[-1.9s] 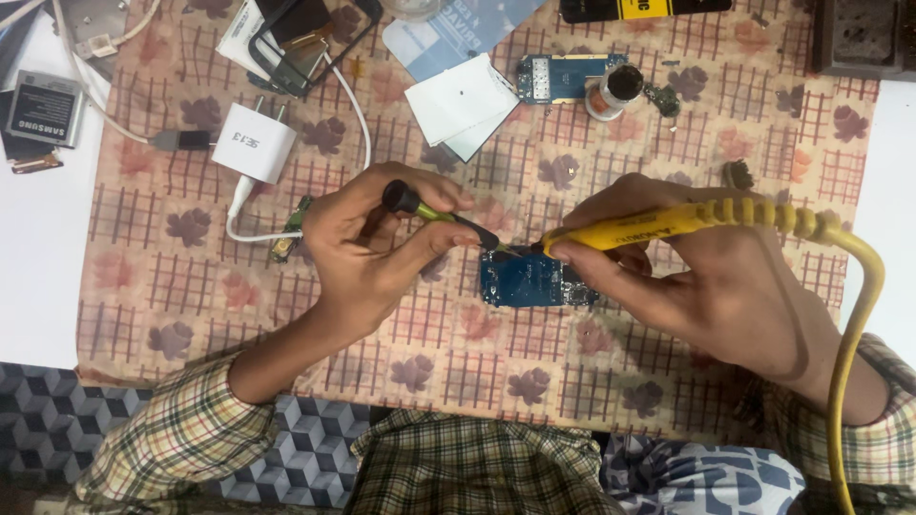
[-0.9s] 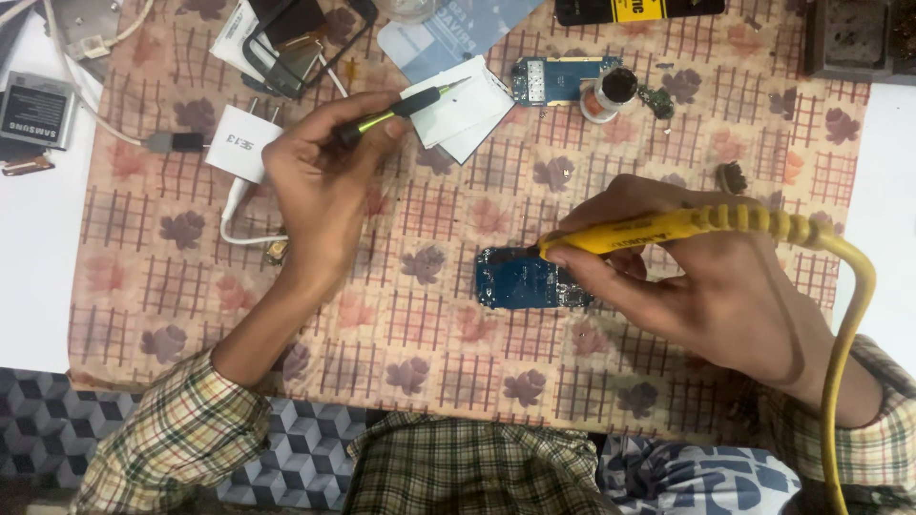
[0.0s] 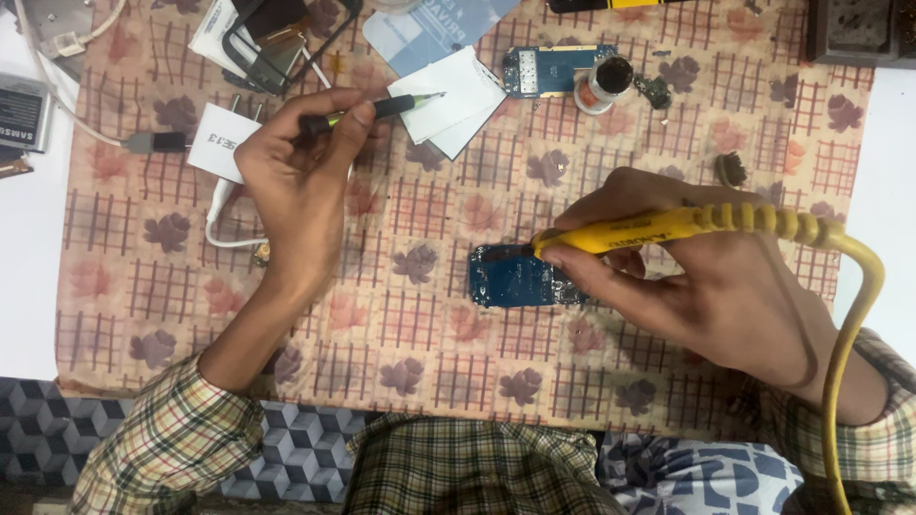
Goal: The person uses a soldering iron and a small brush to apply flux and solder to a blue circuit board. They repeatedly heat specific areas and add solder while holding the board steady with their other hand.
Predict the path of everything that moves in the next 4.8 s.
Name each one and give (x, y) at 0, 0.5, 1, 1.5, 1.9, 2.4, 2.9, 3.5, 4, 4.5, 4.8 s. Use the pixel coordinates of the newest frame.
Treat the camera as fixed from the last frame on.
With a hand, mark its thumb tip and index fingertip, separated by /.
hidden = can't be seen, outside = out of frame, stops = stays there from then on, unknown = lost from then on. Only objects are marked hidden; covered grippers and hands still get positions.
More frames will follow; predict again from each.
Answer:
yellow soldering iron: (640, 229) (641, 231) (639, 231) (638, 230) (640, 229) (634, 229) (633, 225) (686, 225) (731, 213) (763, 257) (759, 269)
black and green precision screwdriver: (365, 110) (366, 113) (366, 113) (365, 114) (357, 119) (435, 213) (452, 226) (449, 225) (454, 227) (455, 243) (457, 241)
left hand: (363, 112)/(362, 94) (364, 114)/(363, 98) (365, 112)/(366, 95) (362, 117)/(364, 102) (349, 106)/(356, 107) (446, 202)/(449, 195) (466, 238)/(460, 224) (468, 235)/(460, 223) (469, 233)/(466, 223) (477, 249)/(473, 237) (476, 248)/(473, 239)
right hand: (567, 279)/(591, 240) (565, 273)/(584, 233) (563, 276)/(583, 233) (567, 285)/(599, 252) (563, 268)/(587, 240) (561, 265)/(604, 250) (565, 270)/(599, 243) (628, 261)/(624, 229) (669, 258)/(656, 232) (757, 249)/(792, 214) (749, 253)/(784, 242)

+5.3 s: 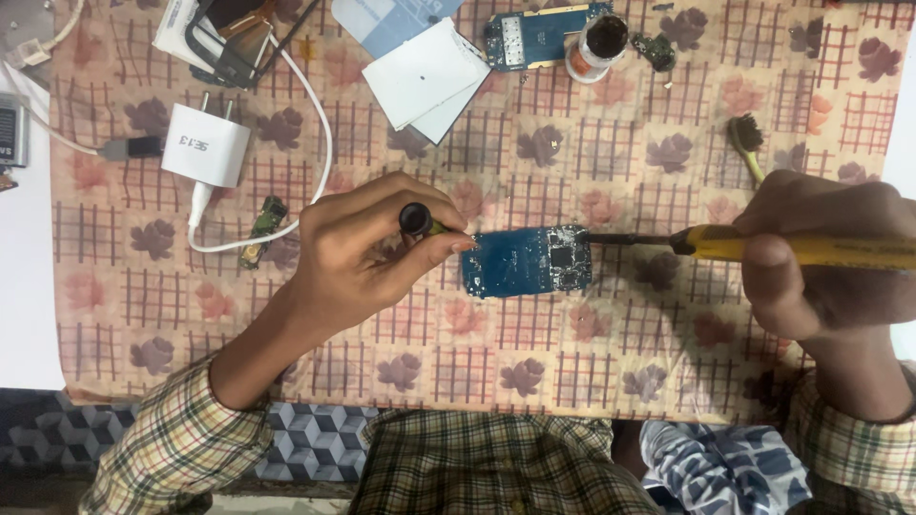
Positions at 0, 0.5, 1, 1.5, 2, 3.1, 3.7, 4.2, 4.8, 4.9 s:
yellow soldering iron: (780, 248) (777, 271) (774, 282) (767, 276) (769, 282) (768, 278) (771, 272) (770, 274) (769, 261) (769, 259)
black and green precision screwdriver: (435, 227) (437, 227) (441, 224) (444, 238) (451, 236) (453, 237) (456, 243) stops
left hand: (464, 239)/(452, 224) (462, 237)/(454, 222) (456, 229)/(424, 168) (460, 260)/(422, 222) (470, 264)/(446, 229) (472, 256)/(453, 230) (457, 238)/(448, 225) (458, 244)/(441, 232) stops
right hand: (763, 232)/(804, 214) (743, 258)/(815, 269) (736, 258)/(774, 256) (726, 248)/(757, 246) (737, 258)/(759, 254) (736, 259)/(766, 248) (761, 263)/(803, 243) (753, 263)/(793, 261) (756, 238)/(782, 248) (757, 237)/(781, 246)

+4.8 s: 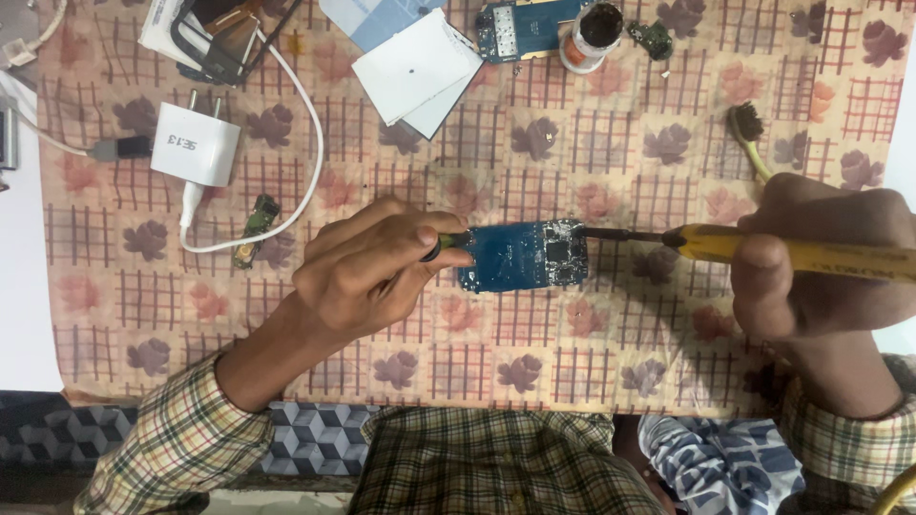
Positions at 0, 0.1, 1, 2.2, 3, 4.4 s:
yellow soldering iron: (773, 252) (773, 250) (778, 259) (777, 253) (776, 248) (723, 155)
black and green precision screwdriver: (448, 242) (448, 242) (447, 236) (447, 233) (453, 239) (463, 255)
left hand: (455, 240)/(426, 233) (457, 243)/(426, 232) (465, 246)/(417, 221) (464, 243)/(423, 217) (467, 250)/(432, 220) (476, 259)/(447, 241)
right hand: (760, 228)/(787, 238) (761, 227)/(786, 236) (757, 231)/(795, 257) (875, 232)/(859, 268) (766, 231)/(782, 245) (681, 149)/(734, 124)

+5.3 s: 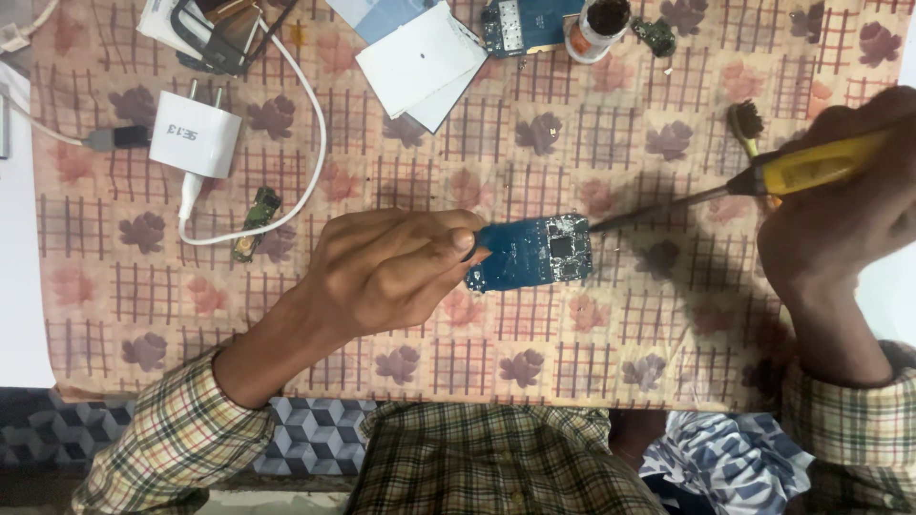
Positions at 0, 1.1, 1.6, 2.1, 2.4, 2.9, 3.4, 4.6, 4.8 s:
yellow soldering iron: (816, 166) (781, 186) (780, 223) (776, 239) (776, 244) (776, 246) (782, 229) (787, 240) (789, 240)
right hand: (856, 126)/(842, 114) (856, 153)/(811, 130) (827, 195)/(800, 197) (802, 212)/(794, 215) (779, 207)/(804, 203) (801, 238)/(810, 271) (843, 224)/(827, 207) (843, 237)/(821, 210) (843, 232)/(819, 208)

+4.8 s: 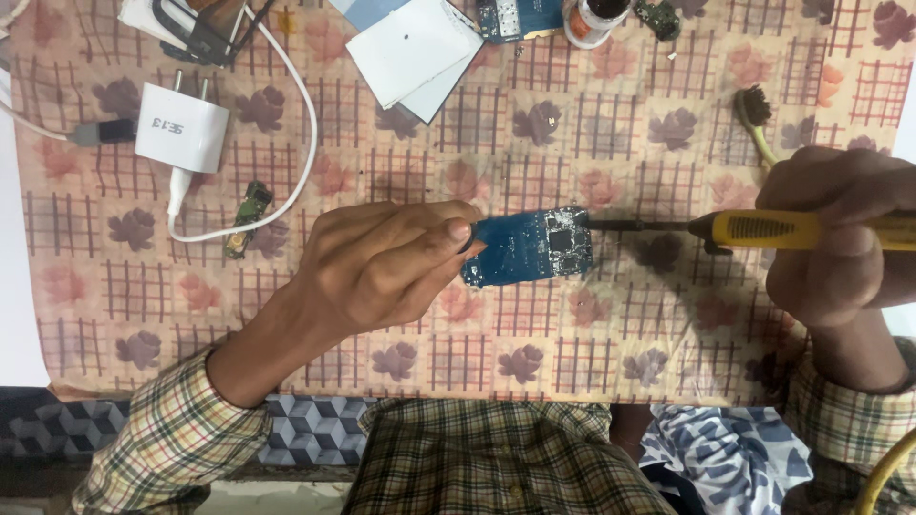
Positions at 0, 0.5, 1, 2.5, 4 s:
yellow soldering iron: (796, 230) (657, 89) (561, 100) (706, 70) (829, 140)
black and green precision screwdriver: (468, 237) (482, 252) (480, 255) (491, 257) (481, 252)
left hand: (476, 242)/(450, 224) (493, 268)/(496, 274) (496, 279)/(488, 273) (490, 273)/(499, 273) (498, 279)/(491, 264)
right hand: (853, 222)/(828, 196) (645, 90)/(650, 69) (575, 107)/(553, 87) (757, 69)/(727, 44) (864, 120)/(834, 82)

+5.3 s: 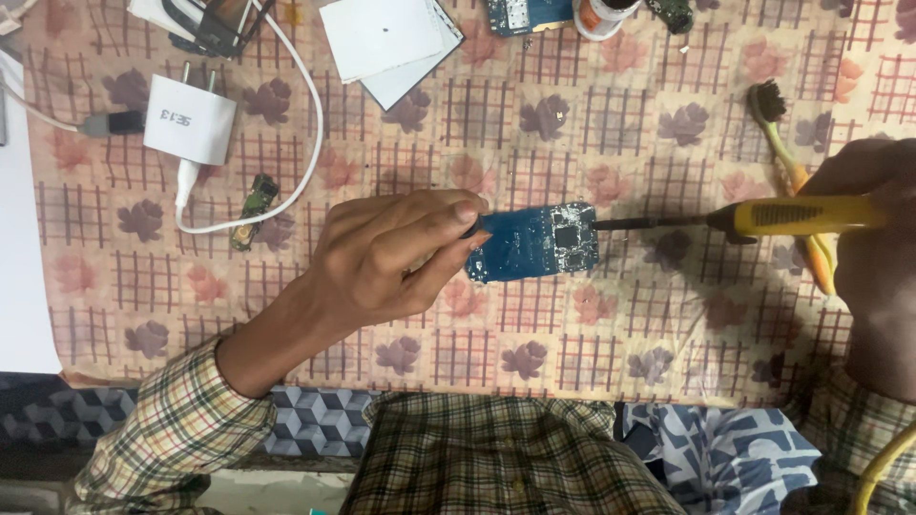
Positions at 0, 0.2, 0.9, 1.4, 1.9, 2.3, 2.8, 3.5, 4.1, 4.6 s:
yellow soldering iron: (809, 215) (807, 218) (784, 286) (782, 287) (792, 271) (783, 271) (779, 257) (784, 254) (768, 258) (767, 268)
black and green precision screwdriver: (472, 226) (471, 222) (465, 220) (465, 220) (469, 224) (468, 222) (467, 220) (461, 218) (263, 32) (280, 50)
left hand: (482, 234)/(455, 207) (481, 232)/(453, 203) (475, 231)/(450, 197) (473, 232)/(447, 198) (478, 234)/(448, 209) (473, 232)/(447, 206) (476, 231)/(452, 198) (470, 228)/(451, 196) (278, 43)/(173, 27) (297, 48)/(187, 39)
right hand: (819, 187)/(827, 198) (800, 181)/(813, 195) (769, 270)/(765, 269) (768, 270)/(765, 282) (794, 230)/(763, 252) (793, 265)/(803, 299) (778, 243)/(781, 277) (770, 245)/(786, 249) (760, 226)/(774, 224) (760, 237)/(764, 232)

